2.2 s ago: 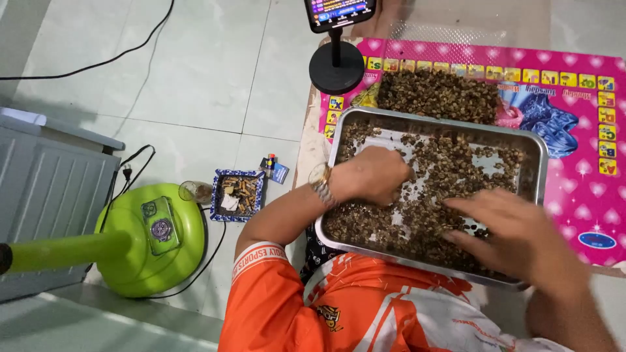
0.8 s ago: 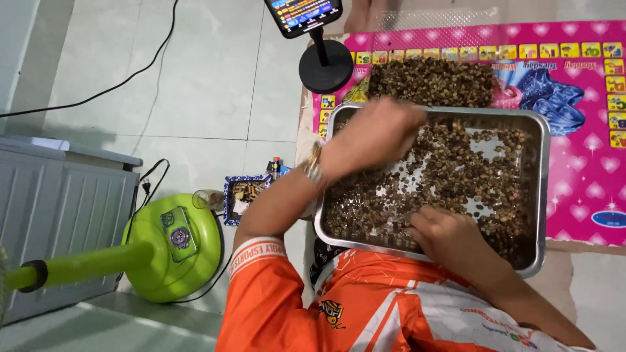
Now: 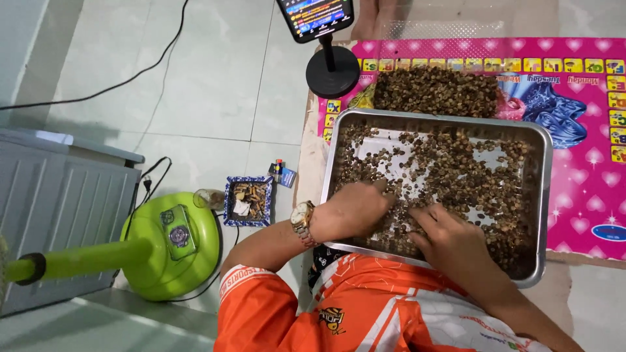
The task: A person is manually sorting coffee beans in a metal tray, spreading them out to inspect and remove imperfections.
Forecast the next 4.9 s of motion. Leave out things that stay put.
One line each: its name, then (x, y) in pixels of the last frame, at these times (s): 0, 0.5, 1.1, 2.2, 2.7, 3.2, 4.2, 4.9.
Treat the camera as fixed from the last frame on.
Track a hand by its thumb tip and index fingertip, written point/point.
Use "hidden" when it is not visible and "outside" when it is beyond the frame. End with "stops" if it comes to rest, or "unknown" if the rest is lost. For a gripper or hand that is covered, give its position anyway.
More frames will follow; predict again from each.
left hand: (370, 211)/(382, 202) (397, 204)/(391, 208) (394, 195)/(396, 195) (393, 190)/(392, 197) (407, 134)/(412, 140) (412, 135)/(427, 136) (392, 188)/(396, 194) (429, 88)/(443, 92)
right hand: (413, 234)/(414, 214) (410, 234)/(420, 234) (409, 228)/(416, 214) (415, 223)/(419, 224) (412, 224)/(416, 226) (411, 224)/(414, 216) stops

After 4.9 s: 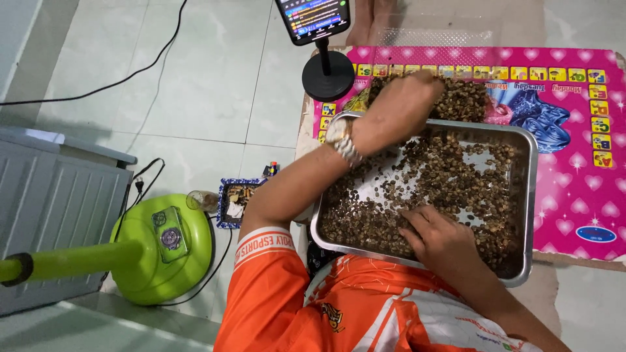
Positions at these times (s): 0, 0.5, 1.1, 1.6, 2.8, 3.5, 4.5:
left hand: (420, 93)/(434, 96) (376, 185)/(386, 178) (387, 206)/(385, 211) (399, 152)/(406, 157) (366, 207)/(372, 204) (368, 206)/(372, 202) (367, 200)/(378, 197)
right hand: (402, 230)/(406, 216) (402, 228)/(406, 215) (400, 229)/(405, 215) (400, 229)/(403, 215) (402, 228)/(403, 216) (404, 226)/(410, 230) (403, 225)/(407, 229)

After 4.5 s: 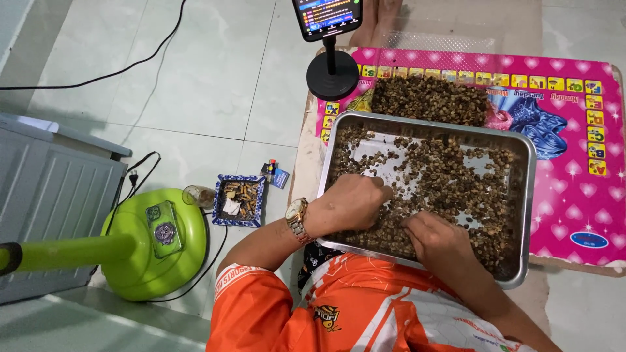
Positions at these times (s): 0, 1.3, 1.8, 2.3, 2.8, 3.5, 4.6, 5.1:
brown coffee beans: (428, 193) (425, 193) (424, 195) (424, 180) (425, 189) (425, 186) (426, 198) (424, 192)
left hand: (370, 200)/(381, 198) (400, 102)/(407, 103) (370, 179)/(367, 180) (378, 212)/(384, 210) (379, 204)/(383, 206) (371, 203)/(376, 202) (375, 208)/(371, 202) (374, 215)/(378, 214)
right hand: (404, 226)/(408, 231) (404, 225)/(409, 225) (486, 97)/(482, 93) (423, 207)/(424, 183) (415, 224)/(417, 226) (417, 214)/(422, 217) (440, 149)/(442, 133) (414, 235)/(417, 227)

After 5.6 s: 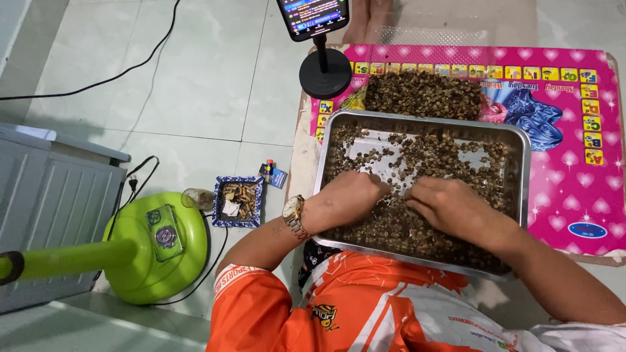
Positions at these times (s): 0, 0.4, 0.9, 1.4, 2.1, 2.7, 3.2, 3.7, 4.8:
brown coffee beans: (416, 181) (404, 206) (420, 194) (421, 189) (423, 185) (399, 194) (409, 217) (422, 190) (424, 186)
left hand: (371, 192)/(376, 196) (390, 177)/(397, 182) (380, 180)/(382, 177) (365, 196)/(368, 190) (369, 211)/(370, 207) (373, 194)/(375, 195) (400, 188)/(403, 186) (373, 207)/(370, 198) (367, 199)/(371, 202)
right hand: (412, 200)/(413, 201) (416, 181)/(406, 186) (425, 150)/(413, 142) (445, 106)/(429, 93) (402, 229)/(406, 221) (410, 201)/(404, 199) (412, 170)/(396, 176) (457, 88)/(446, 73) (403, 226)/(406, 224)

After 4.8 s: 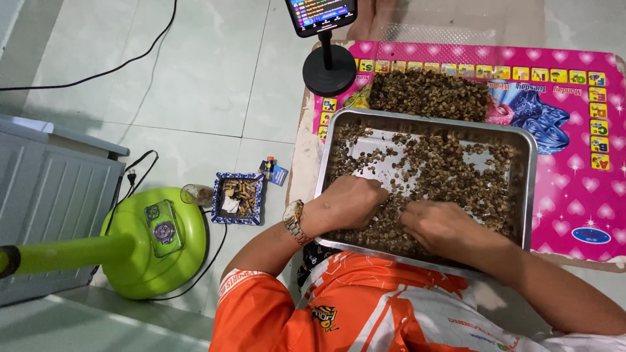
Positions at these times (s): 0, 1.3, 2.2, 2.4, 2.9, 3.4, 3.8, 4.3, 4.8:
brown coffee beans: (427, 188) (426, 188) (426, 194) (427, 194) (427, 189) (425, 190) (415, 181) (425, 194) (418, 190)
left hand: (369, 200)/(374, 203) (371, 218)/(370, 212) (370, 200)/(372, 201) (372, 203)/(377, 201) (377, 226)/(386, 218) (375, 212)/(375, 211) (372, 206)/(375, 204) (372, 207)/(376, 204) (367, 195)/(376, 193)
right hand: (405, 228)/(409, 225) (408, 238)/(408, 223) (461, 112)/(458, 109) (452, 108)/(449, 87) (413, 247)/(409, 225) (408, 239)/(412, 234) (416, 207)/(411, 202) (453, 106)/(453, 85) (432, 196)/(436, 169)

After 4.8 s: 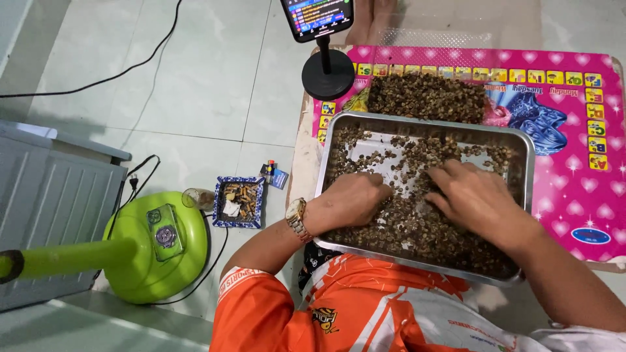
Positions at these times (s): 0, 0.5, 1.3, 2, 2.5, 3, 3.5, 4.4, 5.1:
brown coffee beans: (419, 192) (427, 186) (411, 185) (411, 200) (425, 196) (407, 199) (427, 186) (425, 191) (423, 196)
left hand: (368, 196)/(377, 195) (385, 214)/(393, 199) (376, 192)/(388, 195) (371, 192)/(386, 198) (378, 196)/(378, 201) (385, 174)/(390, 166) (376, 203)/(383, 207) (376, 206)/(381, 207) (377, 210)/(371, 215)
right hand: (432, 197)/(436, 171) (419, 246)/(413, 220) (418, 204)/(416, 206) (429, 194)/(414, 193) (438, 110)/(436, 85) (414, 210)/(419, 189) (414, 216)/(413, 218) (411, 229)/(413, 229) (454, 109)/(455, 106)

